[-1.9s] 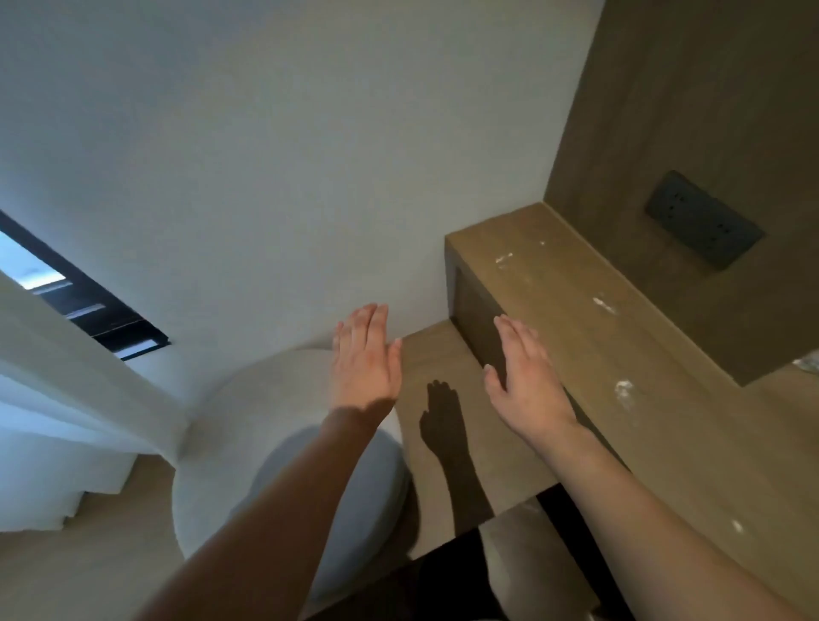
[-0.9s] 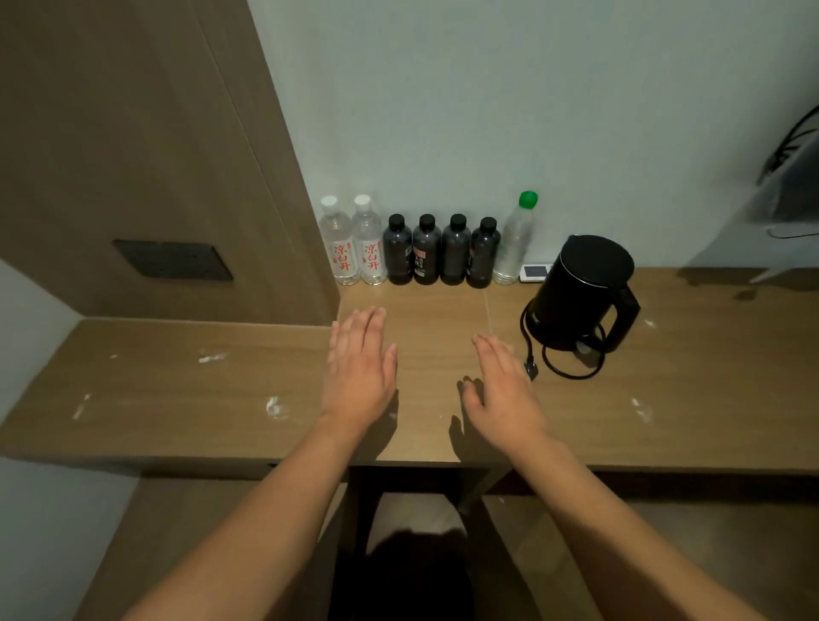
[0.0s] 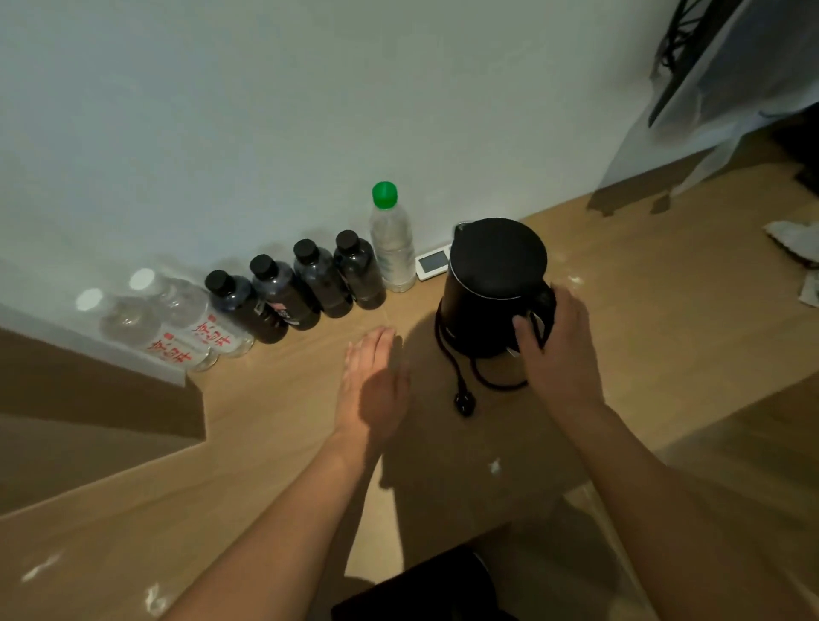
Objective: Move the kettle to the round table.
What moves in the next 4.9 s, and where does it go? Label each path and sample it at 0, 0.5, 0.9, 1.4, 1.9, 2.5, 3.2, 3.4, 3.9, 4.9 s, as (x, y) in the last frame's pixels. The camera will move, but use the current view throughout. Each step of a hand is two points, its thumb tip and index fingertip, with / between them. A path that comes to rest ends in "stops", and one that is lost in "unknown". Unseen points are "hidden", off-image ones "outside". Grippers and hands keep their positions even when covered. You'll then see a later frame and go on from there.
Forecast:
black electric kettle: (493, 284) (525, 274) (682, 309) (685, 329) (786, 346) outside hidden outside outside outside
round black kettle base with cord: (466, 341) (466, 341) (480, 320) (485, 319) (552, 276) outside outside outside outside outside
left hand: (403, 361)/(389, 327) (414, 340)/(404, 307) (501, 325)/(458, 281) (499, 302)/(459, 289) (551, 248)/(541, 274) outside outside outside outside outside
right hand: (521, 317)/(550, 283) (574, 302)/(584, 299) (727, 348)/(737, 346) (732, 371)/(752, 364) outside outside unknown

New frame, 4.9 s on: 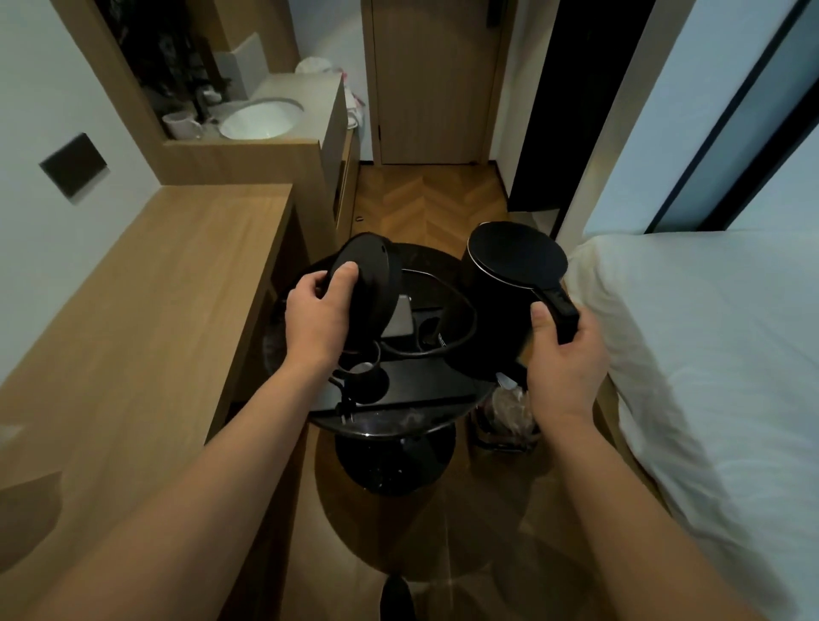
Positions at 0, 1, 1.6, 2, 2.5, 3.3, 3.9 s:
black electric kettle: (503, 301) (471, 202) (507, 214) (507, 212) (514, 215) (512, 210) (483, 211)
round black kettle base with cord: (366, 289) (423, 129) (440, 220) (436, 235) (432, 235) (463, 243) (466, 236)
left hand: (351, 261)/(336, 270) (398, 155)/(381, 163) (440, 251)/(434, 237) (444, 274)/(445, 264) (428, 258)/(409, 249) (453, 279)/(450, 256) (431, 252)/(424, 248)
right hand: (541, 303)/(544, 309) (491, 201)/(496, 206) (527, 217)/(531, 222) (526, 218)/(530, 217) (533, 221)/(536, 223) (530, 218)/(534, 215) (499, 222)/(504, 217)

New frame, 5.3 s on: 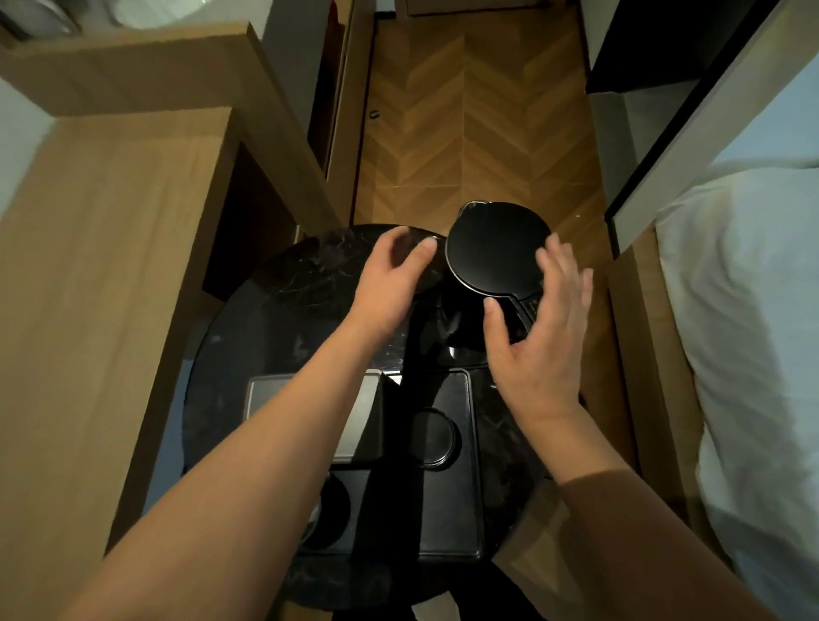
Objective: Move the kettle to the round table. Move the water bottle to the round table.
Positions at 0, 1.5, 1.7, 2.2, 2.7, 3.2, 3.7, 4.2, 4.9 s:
left hand: (434, 241)/(411, 228) outside unknown
right hand: (494, 296)/(539, 251) outside unknown

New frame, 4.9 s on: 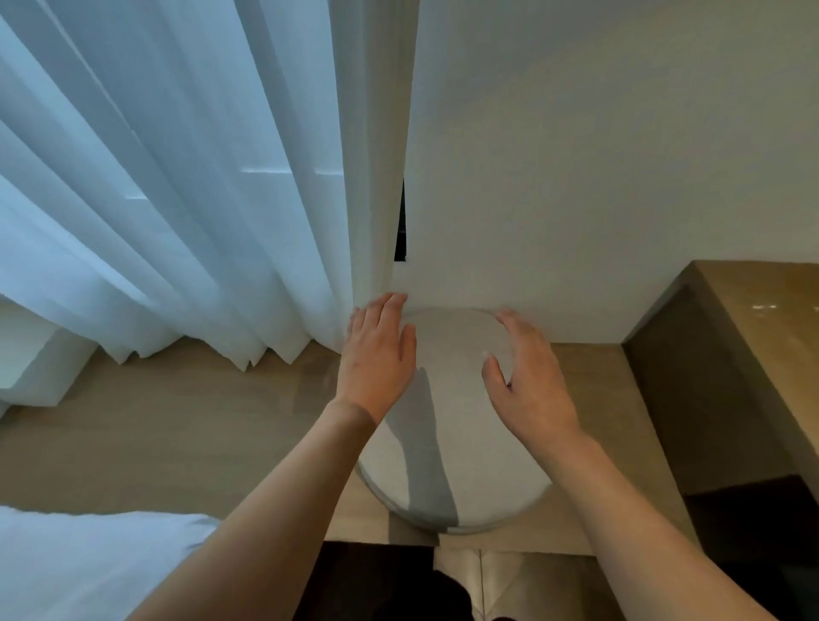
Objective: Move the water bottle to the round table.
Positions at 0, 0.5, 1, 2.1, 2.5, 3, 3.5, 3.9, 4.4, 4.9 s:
left hand: (405, 326)/(399, 297) (461, 299)/(461, 276) (764, 407)/(775, 380) outside outside outside outside outside outside unknown
right hand: (489, 357)/(497, 313) (538, 323)/(555, 288) outside outside outside outside outside outside outside unknown

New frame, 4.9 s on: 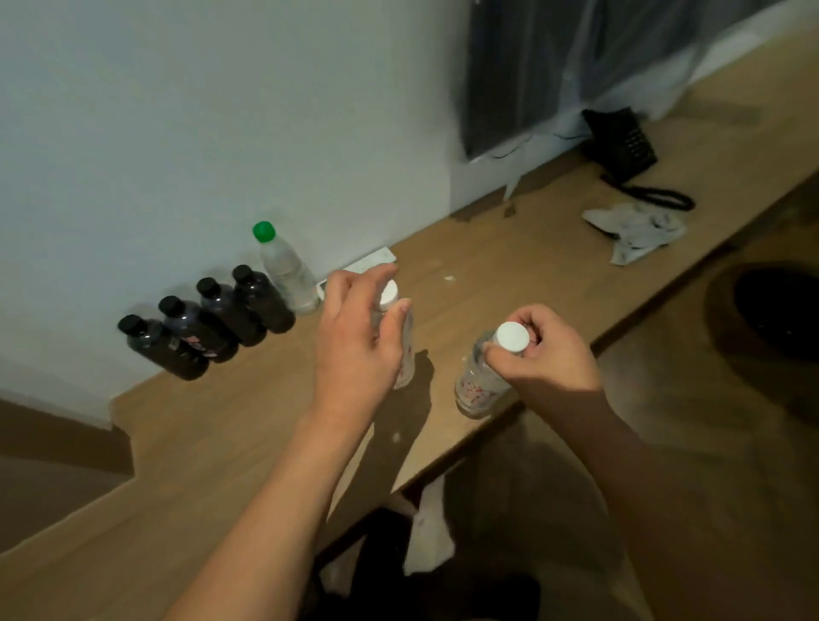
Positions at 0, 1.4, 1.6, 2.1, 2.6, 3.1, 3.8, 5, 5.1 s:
clear water bottle with white cap and red lettering: (399, 339) outside outside outside outside outside outside outside outside
clear water bottle with white cap and red lettering: (486, 374) outside outside outside outside outside outside outside outside
left hand: (401, 298)/(394, 265) outside outside outside outside outside outside outside outside
right hand: (483, 349)/(503, 334) outside outside outside outside outside outside outside outside

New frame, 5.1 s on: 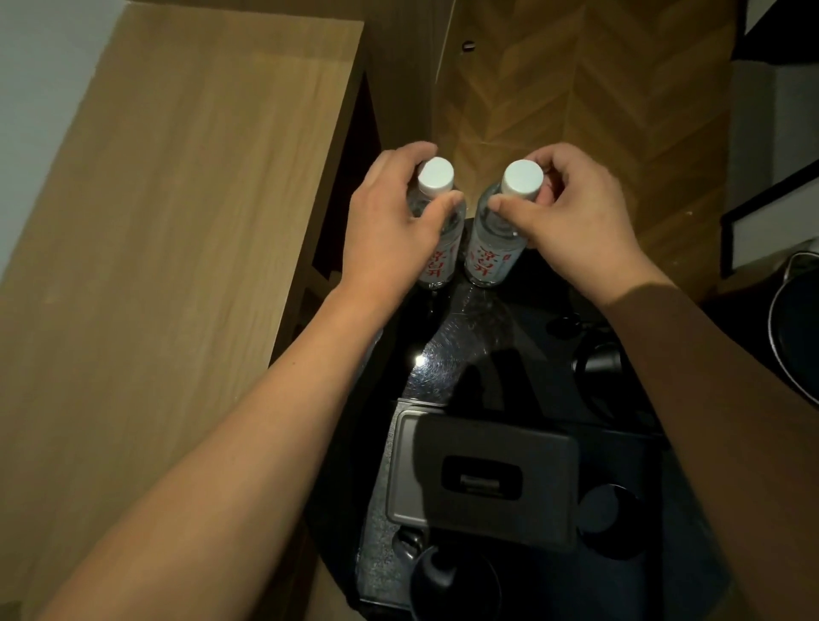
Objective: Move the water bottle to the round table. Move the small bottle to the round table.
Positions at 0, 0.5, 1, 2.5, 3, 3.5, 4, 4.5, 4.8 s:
clear water bottle with white cap and red lettering: (438, 230) (438, 235) (429, 245) hidden hidden hidden hidden hidden hidden
left hand: (455, 193)/(429, 145) (455, 207)/(429, 161) (394, 268)/(349, 213) unknown
right hand: (491, 202)/(516, 174) (493, 192)/(508, 157) (485, 271)/(532, 202) unknown

